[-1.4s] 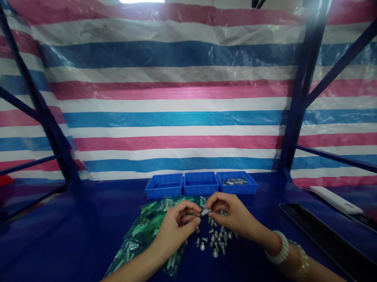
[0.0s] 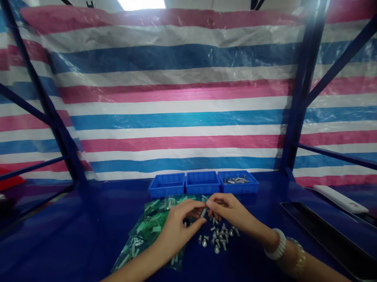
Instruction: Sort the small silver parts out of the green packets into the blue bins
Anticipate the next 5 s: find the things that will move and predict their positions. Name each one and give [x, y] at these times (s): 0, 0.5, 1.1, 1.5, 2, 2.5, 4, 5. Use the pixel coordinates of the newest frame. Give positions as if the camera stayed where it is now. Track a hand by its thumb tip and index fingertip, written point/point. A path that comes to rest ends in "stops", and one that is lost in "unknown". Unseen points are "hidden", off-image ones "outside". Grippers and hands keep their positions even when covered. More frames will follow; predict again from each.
silver metal spacer: [204, 213] [204, 214] [208, 204] [229, 181] hidden hidden hidden hidden
silver metal spacer: hidden hidden hidden hidden hidden hidden [207, 211] [230, 183]
left hand: [204, 219]/[208, 208] [205, 219]/[204, 210] [200, 215]/[203, 211] [192, 237]/[197, 230] [192, 232]/[199, 226] [197, 224]/[202, 225] [205, 209]/[202, 210] [188, 222]/[187, 222]
right hand: [206, 201]/[208, 210] [203, 219]/[210, 217] [211, 202]/[214, 200] [229, 177]/[229, 175] [225, 184]/[223, 184] [223, 188]/[221, 189] [205, 216]/[205, 210] [227, 184]/[224, 183]

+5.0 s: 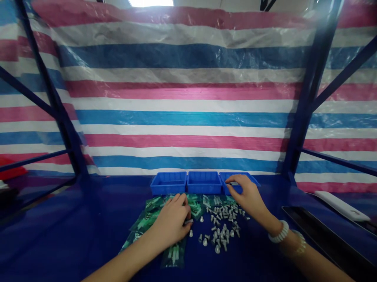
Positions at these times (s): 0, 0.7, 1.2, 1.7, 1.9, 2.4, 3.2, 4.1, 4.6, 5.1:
silver metal spacer: [188, 222] [206, 214] [210, 211] [235, 175] hidden hidden hidden hidden hidden hidden
silver metal spacer: hidden hidden hidden [182, 227] [182, 225] [195, 216] [218, 200] [232, 181] hidden hidden
left hand: [189, 220]/[188, 221] [207, 218]/[206, 214] [208, 213]/[207, 213] [183, 216]/[189, 214] [179, 231]/[183, 224] [207, 204]/[215, 195] [215, 200]/[212, 198] [190, 188]/[193, 183] [190, 189]/[193, 183] [194, 234]/[199, 198]
right hand: [229, 185]/[226, 184] [208, 214]/[211, 217] [211, 217]/[211, 211] [234, 176]/[234, 174] [235, 180]/[233, 174] [221, 187]/[220, 197] [217, 204]/[218, 199] [234, 182]/[227, 179] [238, 186]/[226, 182] [236, 187]/[225, 185]

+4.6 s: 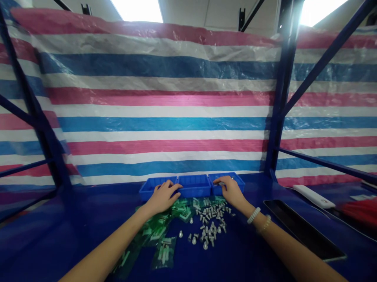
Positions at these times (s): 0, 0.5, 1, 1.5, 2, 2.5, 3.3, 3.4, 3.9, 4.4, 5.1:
pile of green packets: [159, 226] [159, 226] [162, 232] [163, 229] [162, 230] [163, 229] [164, 226] [164, 227] [153, 217] stops
small green packet: [219, 201] [219, 201] [219, 202] [219, 202] [219, 202] [214, 202] [205, 201] [202, 201] [198, 202] stops
left hand: [179, 193]/[183, 186] [183, 235]/[187, 200] [158, 254]/[167, 213] [166, 249]/[171, 215] [176, 211]/[183, 205] [192, 207]/[200, 207] [194, 208]/[196, 206] [195, 206]/[196, 206] [180, 187]/[181, 179] [182, 194]/[182, 189] [202, 213]/[205, 201]
right hand: [225, 186]/[214, 183] [222, 187]/[213, 186] [213, 196]/[206, 197] [216, 195]/[209, 195] [223, 204]/[215, 200] unknown

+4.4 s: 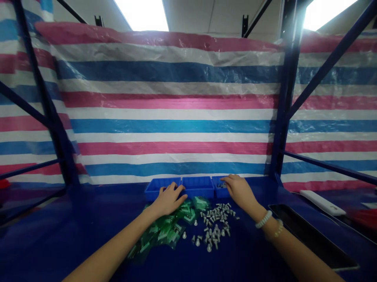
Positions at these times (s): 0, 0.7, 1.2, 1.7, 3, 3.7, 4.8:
short silver screw: hidden hidden hidden [219, 208] [202, 210] hidden hidden
left hand: [186, 195]/[186, 190] [206, 214]/[209, 202] unknown
right hand: [226, 184]/[220, 183] [236, 205]/[232, 204] [245, 222]/[240, 221] [220, 212]/[220, 210] [203, 206]/[201, 229] [221, 209]/[214, 211] [202, 206]/[203, 218]

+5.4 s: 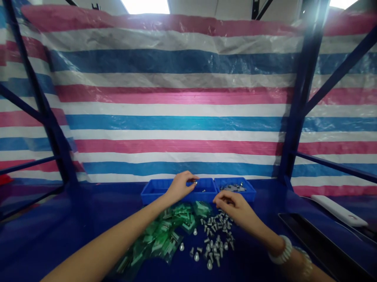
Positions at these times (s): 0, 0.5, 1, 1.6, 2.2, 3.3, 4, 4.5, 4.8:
left hand: [195, 183]/[201, 179] [192, 212]/[200, 208] [194, 219]/[202, 217] [203, 221]/[202, 219] [204, 225]/[204, 217] [196, 203]/[204, 198] [209, 221]/[206, 219] [206, 224]/[206, 212] [207, 222]/[209, 221]
right hand: [216, 201]/[214, 206] [223, 228]/[217, 226] [225, 226]/[221, 229] [209, 224]/[205, 224] [206, 222]/[207, 229] [223, 221]/[218, 221] [208, 223]/[204, 224] [209, 211]/[208, 225] [207, 211]/[206, 228]

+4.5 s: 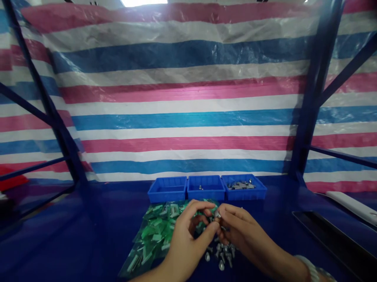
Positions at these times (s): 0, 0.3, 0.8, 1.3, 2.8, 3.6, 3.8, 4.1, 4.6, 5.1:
short silver screw: [217, 215] [219, 219] [204, 176] hidden hidden hidden hidden hidden hidden hidden
short silver screw: hidden hidden hidden hidden hidden hidden hidden [230, 222] [216, 224] [213, 220]
left hand: [216, 224]/[215, 211] [217, 221]/[219, 220] [204, 176]/[206, 173] [206, 216]/[215, 212] [216, 224]/[215, 220] [205, 195]/[210, 190] [206, 214]/[214, 208] [205, 220]/[214, 217] [213, 228]/[215, 226] [211, 226]/[212, 220]
right hand: [218, 210]/[218, 225] [216, 210]/[216, 227] [228, 196]/[227, 206] [227, 224]/[222, 224] [212, 212]/[213, 231] [239, 222]/[236, 221] [239, 227]/[236, 225] [236, 221]/[232, 223] [216, 226]/[216, 225] [215, 211]/[215, 229]

